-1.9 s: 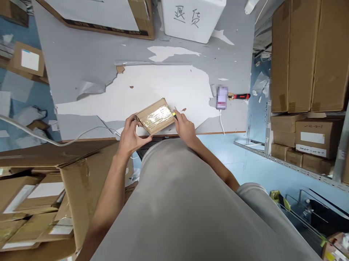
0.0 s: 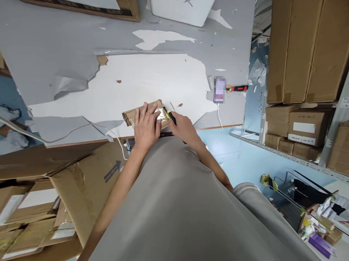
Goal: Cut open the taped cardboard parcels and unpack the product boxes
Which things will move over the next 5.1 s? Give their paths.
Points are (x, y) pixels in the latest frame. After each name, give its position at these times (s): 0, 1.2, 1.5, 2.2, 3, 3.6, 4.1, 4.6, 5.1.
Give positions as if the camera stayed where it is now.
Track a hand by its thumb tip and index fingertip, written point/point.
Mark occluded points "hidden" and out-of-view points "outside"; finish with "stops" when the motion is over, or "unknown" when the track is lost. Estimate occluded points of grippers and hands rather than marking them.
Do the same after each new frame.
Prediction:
small taped cardboard parcel: (145, 116) (142, 122) (161, 116) (176, 113) (175, 112) (175, 112) (176, 112) (176, 117) (176, 116)
yellow and black utility knife: (171, 117) (168, 119) (187, 106) (168, 124) (165, 124) (163, 123) (163, 124) (166, 132) (187, 116)
left hand: (161, 119)/(162, 112) (127, 132)/(120, 120) (142, 125)/(140, 120) (159, 122)/(158, 114) (155, 114)/(157, 115) (157, 113)/(157, 114) (155, 114)/(157, 115) (154, 117)/(157, 117) (162, 126)/(159, 116)
right hand: (171, 120)/(166, 121) (161, 112)/(163, 115) (181, 108)/(180, 109) (167, 127)/(165, 130) (165, 127)/(165, 129) (164, 126)/(163, 125) (164, 128)/(165, 128) (168, 136)/(168, 135) (186, 117)/(182, 110)

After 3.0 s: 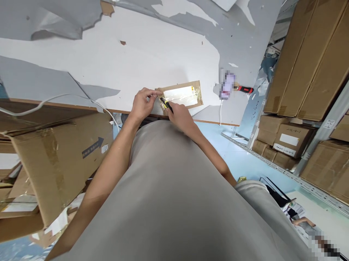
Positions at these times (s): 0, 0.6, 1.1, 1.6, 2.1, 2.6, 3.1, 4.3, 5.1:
small taped cardboard parcel: (181, 96) (180, 96) (180, 97) (180, 102) (180, 101) (180, 101) (180, 101) (151, 99) (176, 96)
yellow and black utility knife: (167, 106) (165, 104) (165, 106) (166, 114) (193, 102) (173, 104) (193, 105) hidden (193, 103)
left hand: (159, 92)/(160, 95) (161, 92)/(160, 93) (158, 93)/(160, 94) (156, 95)/(160, 97) (163, 108)/(162, 96) (165, 107)/(162, 95) (163, 107)/(162, 96) (141, 100)/(135, 87) (177, 119)/(162, 78)
right hand: (167, 108)/(166, 111) (166, 107)/(165, 106) (166, 109)/(166, 110) (169, 119)/(168, 118) (192, 102)/(189, 95) (177, 107)/(174, 106) (178, 107)/(179, 107) unknown

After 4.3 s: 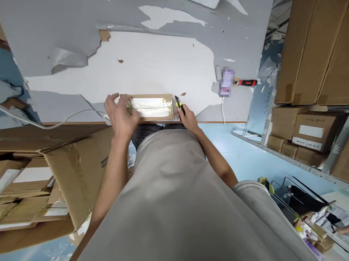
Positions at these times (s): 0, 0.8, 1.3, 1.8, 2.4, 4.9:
small taped cardboard parcel: (150, 107) (169, 101) (162, 105) (149, 105) (132, 109) (134, 109)
yellow and black utility knife: hidden (187, 106) (173, 109) (186, 102) (165, 105) hidden
left hand: (141, 110)/(134, 98) (174, 123)/(154, 86) (147, 99)/(147, 94) (171, 120)/(156, 86) (161, 107)/(157, 88) (158, 105)/(158, 90)

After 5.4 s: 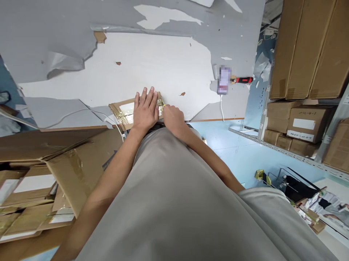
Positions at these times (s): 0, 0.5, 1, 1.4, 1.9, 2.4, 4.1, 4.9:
small taped cardboard parcel: (136, 110) (137, 111) (144, 111) (143, 110) (146, 113) (144, 110) (158, 102) (155, 99)
yellow and black utility knife: hidden (169, 116) (197, 99) stops
left hand: (159, 106)/(158, 91) (161, 107)/(158, 90) (154, 99)/(153, 90) (150, 89)/(150, 88) (138, 92)/(135, 86) (134, 119)/(135, 112) (137, 114)/(141, 111) unknown

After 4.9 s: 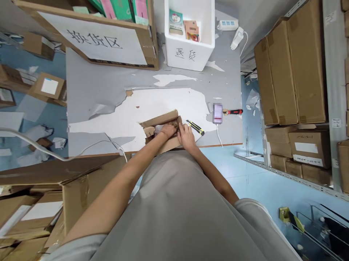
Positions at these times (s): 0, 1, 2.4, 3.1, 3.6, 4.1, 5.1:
small taped cardboard parcel: (162, 130) (160, 135) (160, 135) (162, 130) (168, 141) (192, 203) hidden
pink product box: hidden (162, 127) (176, 89) (191, 32) stops
right hand: (179, 132)/(178, 123) (168, 131)/(168, 129) (179, 80)/(184, 70) (178, 122)/(178, 129) (187, 140)/(181, 143) (183, 209)/(180, 205) (177, 141)/(178, 141)

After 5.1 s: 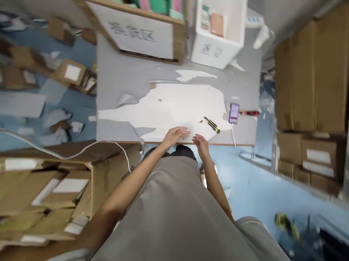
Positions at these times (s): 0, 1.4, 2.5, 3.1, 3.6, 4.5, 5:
square cardboard parcel with white label: hidden (39, 246) (35, 258) (29, 163) (130, 123) (132, 128) (132, 128)
flat taped cardboard parcel: hidden (92, 205) (92, 205) (92, 205) (92, 205) (92, 210) (90, 212)
left hand: (186, 133)/(188, 130) (54, 234)/(57, 236) (53, 244)/(61, 245) (52, 177)/(48, 172) (121, 137)/(122, 137) (90, 213)/(89, 215) unknown
right hand: (196, 136)/(196, 136) (66, 216)/(73, 207) (32, 249)/(32, 246) (72, 171)/(64, 158) (134, 145)/(129, 135) (91, 212)/(95, 194) (87, 211)/(94, 200)

